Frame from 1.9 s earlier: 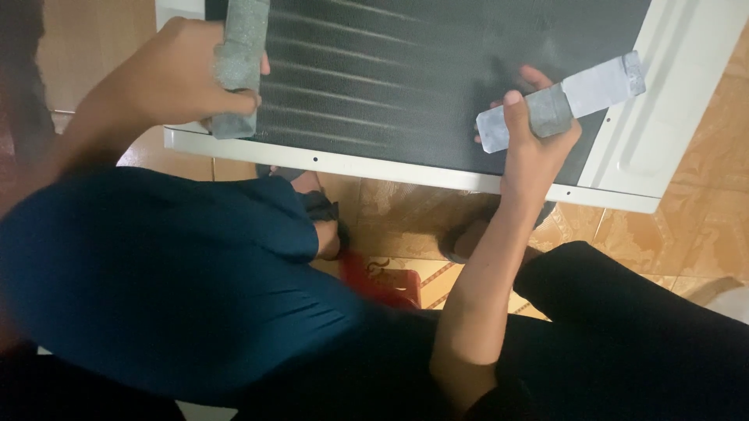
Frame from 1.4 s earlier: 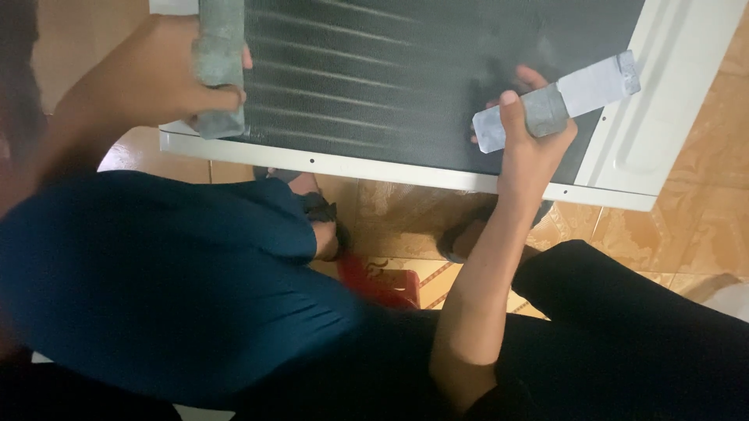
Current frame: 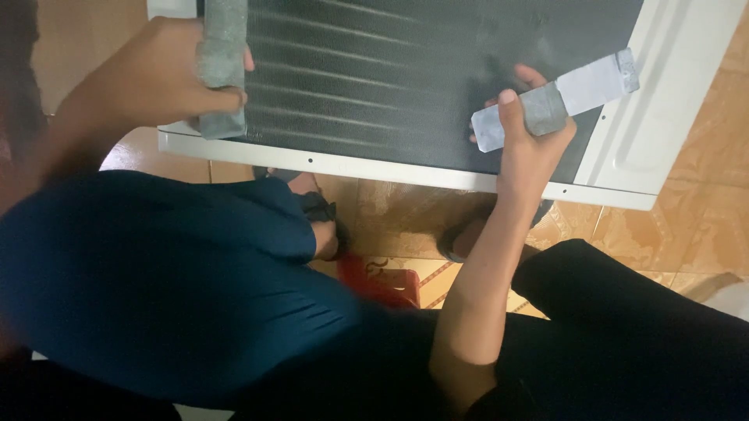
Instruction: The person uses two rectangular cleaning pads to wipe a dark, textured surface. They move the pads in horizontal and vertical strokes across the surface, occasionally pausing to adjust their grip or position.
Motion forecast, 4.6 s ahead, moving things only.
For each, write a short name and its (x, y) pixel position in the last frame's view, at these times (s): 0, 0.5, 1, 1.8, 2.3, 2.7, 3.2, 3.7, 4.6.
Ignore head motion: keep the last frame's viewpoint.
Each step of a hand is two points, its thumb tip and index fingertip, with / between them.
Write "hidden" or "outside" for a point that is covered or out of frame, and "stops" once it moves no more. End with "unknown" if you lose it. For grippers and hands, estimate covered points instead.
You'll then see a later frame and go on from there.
greenish-gray bent metal plate: (222, 61) (222, 63) (224, 61) (419, 27) (422, 41) stops
bluish-gray bent metal plate: (552, 102) (551, 103) (552, 103) (569, 117) (558, 114) (547, 112) (539, 114) (557, 118) (564, 120)
left hand: (234, 99)/(243, 59) (235, 100)/(243, 62) (237, 96)/(246, 58) (397, 81)/(434, 7) (430, 108)/(437, 39) (429, 110)/(440, 45) stops
right hand: (500, 95)/(522, 69) (500, 95)/(521, 69) (501, 94)/(521, 70) (532, 96)/(575, 77) (514, 94)/(554, 85) (508, 94)/(541, 83) (499, 94)/(538, 88) (513, 92)/(542, 96) (521, 90)/(552, 95)

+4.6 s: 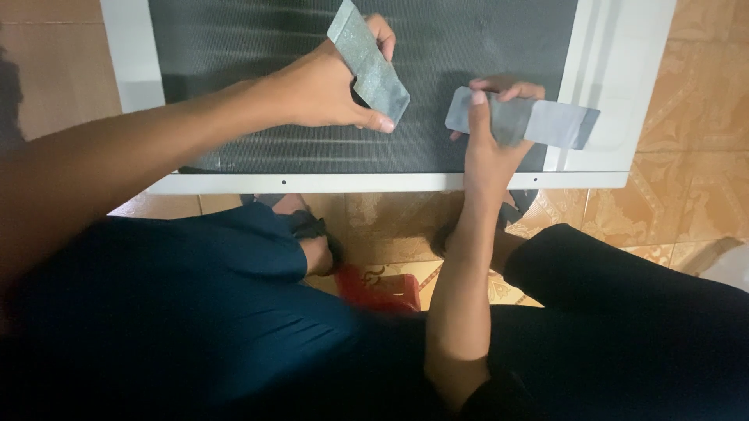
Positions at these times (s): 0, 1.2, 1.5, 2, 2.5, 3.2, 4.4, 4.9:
greenish-gray bent metal plate: (369, 67) (369, 67) (370, 66) (354, 27) (360, 96) (368, 98) (379, 88) outside
bluish-gray bent metal plate: (520, 119) (518, 119) (504, 118) (500, 117) (475, 114) (470, 112) (471, 102) outside
left hand: (385, 125)/(384, 63) (385, 126)/(384, 66) (386, 125)/(385, 66) (382, 55)/(386, 17) (374, 70)/(418, 33) (350, 68)/(412, 55) (369, 56)/(417, 36) (397, 30)/(421, 7)
right hand: (473, 95)/(504, 97) (468, 96)/(499, 95) (458, 100)/(481, 92) (444, 106)/(480, 75) (440, 99)/(447, 58) (440, 99)/(450, 60) (449, 85)/(443, 85) outside

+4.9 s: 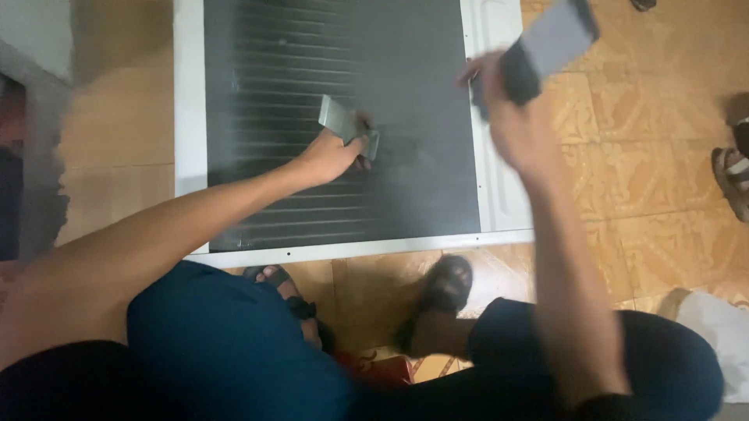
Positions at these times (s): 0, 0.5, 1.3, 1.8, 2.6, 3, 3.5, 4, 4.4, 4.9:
greenish-gray bent metal plate: (348, 126) (359, 168) (362, 176) (353, 150) stops
bluish-gray bent metal plate: (536, 56) (513, 87) (503, 127) (501, 126) (500, 137) (490, 164) (477, 170) (470, 176) (470, 178) (471, 170)
left hand: (360, 142)/(373, 130) (382, 194)/(383, 162) (385, 185)/(392, 163) (382, 186)/(372, 160) (373, 187)/(371, 168) stops
right hand: (485, 72)/(464, 84) (492, 91)/(476, 94) (468, 147)/(484, 129) (471, 145)/(485, 121) (481, 166)/(486, 142) (476, 200)/(475, 177) (462, 208)/(463, 187) (468, 215)/(468, 192) (467, 218)/(469, 193) (462, 210)/(467, 182)

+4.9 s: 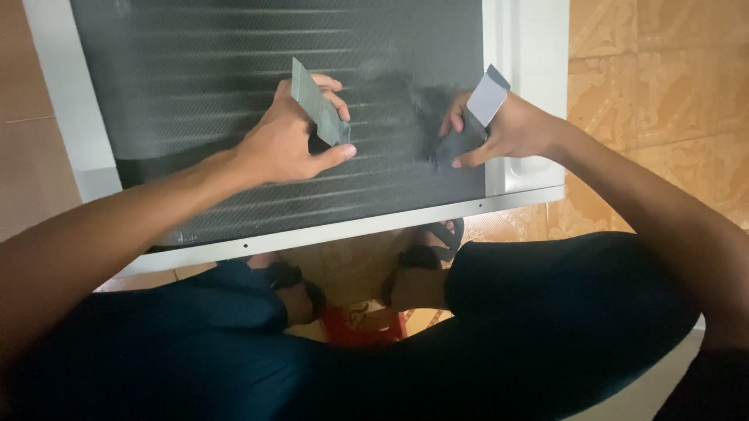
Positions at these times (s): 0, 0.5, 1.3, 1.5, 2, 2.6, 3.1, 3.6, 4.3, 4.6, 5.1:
greenish-gray bent metal plate: (318, 105) (320, 104) (315, 100) (316, 100) (310, 104) (312, 104) (314, 100) (315, 98) (302, 98) (290, 85) (307, 73)
bluish-gray bent metal plate: (473, 119) (499, 98) (477, 124) (477, 117) (476, 122) (465, 116) (455, 102) (455, 97) outside (494, 42) (485, 69)
left hand: (345, 151)/(340, 126) (343, 152)/(340, 126) (343, 149)/(339, 124) (342, 149)/(339, 124) (333, 133)/(340, 120) (333, 126)/(341, 123) (334, 125)/(343, 123) (334, 123)/(343, 119) (330, 119)/(334, 95) (304, 92)/(321, 76) (297, 71)/(313, 41)
right hand: (459, 171)/(467, 136) (482, 144)/(487, 113) (471, 177)/(471, 148) (472, 173)/(474, 143) (469, 177)/(468, 147) (458, 169)/(459, 131) (452, 154)/(446, 106) (457, 152)/(446, 99) outside (503, 34)/(502, 11) (504, 74)/(502, 54)

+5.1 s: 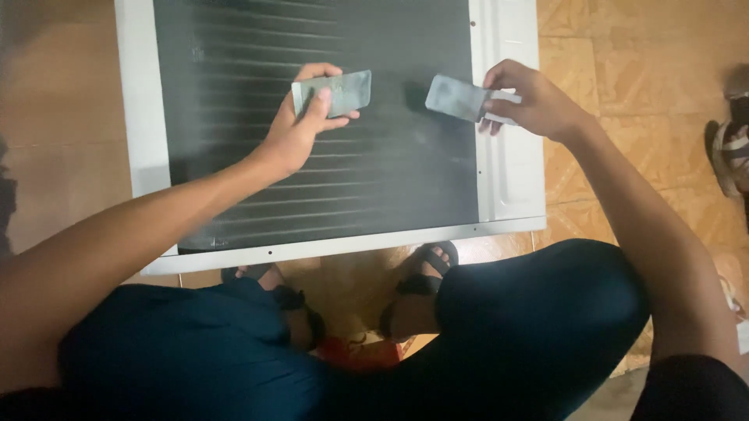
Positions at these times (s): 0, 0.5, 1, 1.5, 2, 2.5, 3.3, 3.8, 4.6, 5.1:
greenish-gray bent metal plate: (334, 94) (342, 110) (331, 129) (331, 146) (327, 132) (333, 164) stops
bluish-gray bent metal plate: (474, 102) (481, 125) (471, 115) (475, 119) (492, 134) (479, 143) (508, 114) (501, 122) stops
left hand: (327, 90)/(339, 70) (356, 110)/(339, 105) (340, 135)/(346, 95) (366, 164)/(355, 139) (363, 163)/(352, 130) (366, 194)/(362, 162) (345, 199)/(349, 157) (347, 193)/(354, 160) stops
right hand: (489, 106)/(487, 91) (499, 123)/(492, 116) (473, 120)/(464, 95) (444, 149)/(447, 107) (447, 164)/(463, 135) (451, 172)/(452, 145) (484, 136)/(486, 107) (485, 146)/(478, 129) (485, 149)/(484, 129) (484, 150)/(484, 124)

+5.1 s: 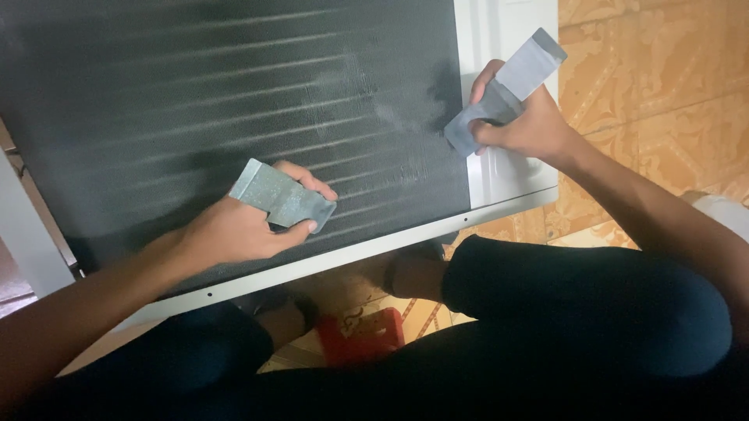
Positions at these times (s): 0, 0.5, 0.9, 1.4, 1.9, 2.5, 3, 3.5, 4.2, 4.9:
bluish-gray bent metal plate: (503, 95) (513, 91) (503, 94) (519, 84) (506, 89) (505, 92) (515, 83) (507, 89) stops
right hand: (478, 135)/(477, 103) (486, 128)/(487, 98) (481, 135)/(478, 105) (487, 125)/(492, 98) (482, 133)/(482, 102) (482, 133)/(481, 104) (487, 124)/(488, 96) (482, 132)/(483, 105) stops

